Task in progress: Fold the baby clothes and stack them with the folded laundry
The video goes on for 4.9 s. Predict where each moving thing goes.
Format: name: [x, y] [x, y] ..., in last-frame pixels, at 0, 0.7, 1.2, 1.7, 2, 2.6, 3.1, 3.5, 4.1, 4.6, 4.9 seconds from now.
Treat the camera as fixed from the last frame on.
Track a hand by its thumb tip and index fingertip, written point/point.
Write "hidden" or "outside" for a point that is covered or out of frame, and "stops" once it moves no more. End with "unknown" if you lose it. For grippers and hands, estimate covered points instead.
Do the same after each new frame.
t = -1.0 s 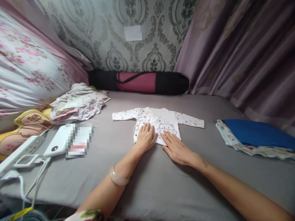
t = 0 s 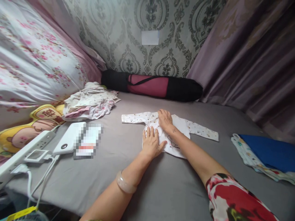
left hand: [165, 141]/[156, 130] [160, 139]/[154, 130] [159, 140]/[160, 132] [147, 132]/[151, 126] unknown
right hand: [159, 116]/[157, 113] [159, 116]/[159, 111] [169, 120]/[174, 116] [169, 137]/[170, 129] [164, 149]/[164, 137] [166, 153]/[163, 145] [166, 153]/[165, 151] [166, 152]/[167, 140] [218, 135]/[216, 134] [210, 134]/[212, 134] [211, 134]/[210, 133]

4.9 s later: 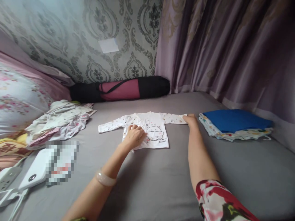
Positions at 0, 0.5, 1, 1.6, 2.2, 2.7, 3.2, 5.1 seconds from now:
left hand: [146, 134]/[145, 137] [160, 122]/[161, 116] [164, 124]/[163, 115] [159, 121]/[157, 113] [137, 117]/[138, 118] [141, 118]/[141, 116] [140, 120]/[142, 116] unknown
right hand: [184, 119]/[183, 119] [184, 111]/[184, 110] [183, 108]/[180, 107] [175, 107]/[173, 106] [161, 109]/[159, 107] [166, 105]/[158, 105] [158, 112]/[158, 111] [139, 120]/[143, 115]

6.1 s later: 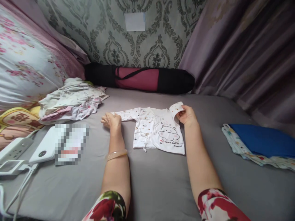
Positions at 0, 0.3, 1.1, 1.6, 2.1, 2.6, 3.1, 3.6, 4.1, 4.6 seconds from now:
left hand: [116, 115]/[111, 115] [115, 117]/[111, 115] [114, 114]/[113, 115] [116, 109]/[114, 111] unknown
right hand: [181, 107]/[181, 106] [181, 105]/[182, 105] [167, 114]/[174, 111] [158, 113]/[162, 108] [151, 115]/[154, 110] [144, 115]/[147, 109] [137, 117]/[138, 110] [145, 117]/[141, 111] [162, 108]/[154, 110] [160, 113]/[159, 111]

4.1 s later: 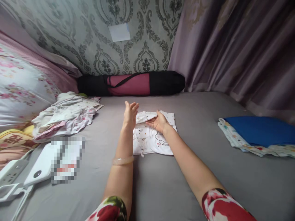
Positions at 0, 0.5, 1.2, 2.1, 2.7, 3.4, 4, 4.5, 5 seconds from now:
left hand: [126, 101]/[137, 102] [135, 119]/[135, 112] [137, 119]/[138, 112] [147, 120]/[145, 115] [145, 119]/[141, 115] [135, 119]/[131, 116] [138, 150]/[133, 136] [131, 149]/[138, 144] [135, 149]/[143, 145]
right hand: [156, 110]/[149, 113] [155, 116]/[153, 114] [146, 121]/[146, 115] [149, 120]/[151, 114] [157, 118]/[162, 112] [171, 123]/[172, 116] [176, 151]/[172, 142] [180, 149]/[172, 144] [180, 148]/[167, 145]

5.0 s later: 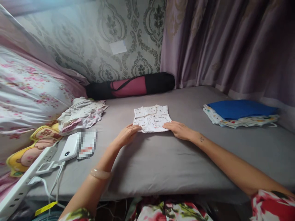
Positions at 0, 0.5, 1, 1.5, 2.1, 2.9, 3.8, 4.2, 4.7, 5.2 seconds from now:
white patterned baby shirt: [152, 118] [153, 129] [153, 127] [153, 123] stops
left hand: [137, 132]/[143, 130] [135, 146]/[144, 142] [137, 136]/[139, 136] [137, 120]/[140, 120] [138, 119]/[138, 120] [142, 118]/[142, 115] [152, 123]/[150, 118] stops
right hand: [172, 129]/[162, 128] [181, 141]/[166, 142] [173, 132]/[166, 133] [168, 117]/[163, 114] [168, 115]/[169, 115] [163, 115]/[162, 111] unknown

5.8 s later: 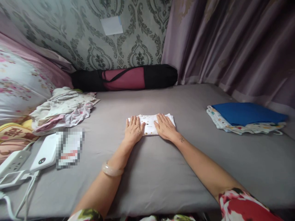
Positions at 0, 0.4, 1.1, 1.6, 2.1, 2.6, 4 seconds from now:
left hand: [143, 123]/[138, 117] [139, 123]/[134, 117] [138, 122]/[137, 118] [136, 121]/[137, 118] [134, 121]/[136, 118] [132, 120]/[135, 116] [123, 117]/[125, 114]
right hand: [155, 122]/[158, 115] [160, 120]/[163, 114] [158, 122]/[158, 115] [155, 121]/[155, 115] [147, 124]/[147, 117] [140, 125]/[140, 118] [126, 127]/[127, 119]

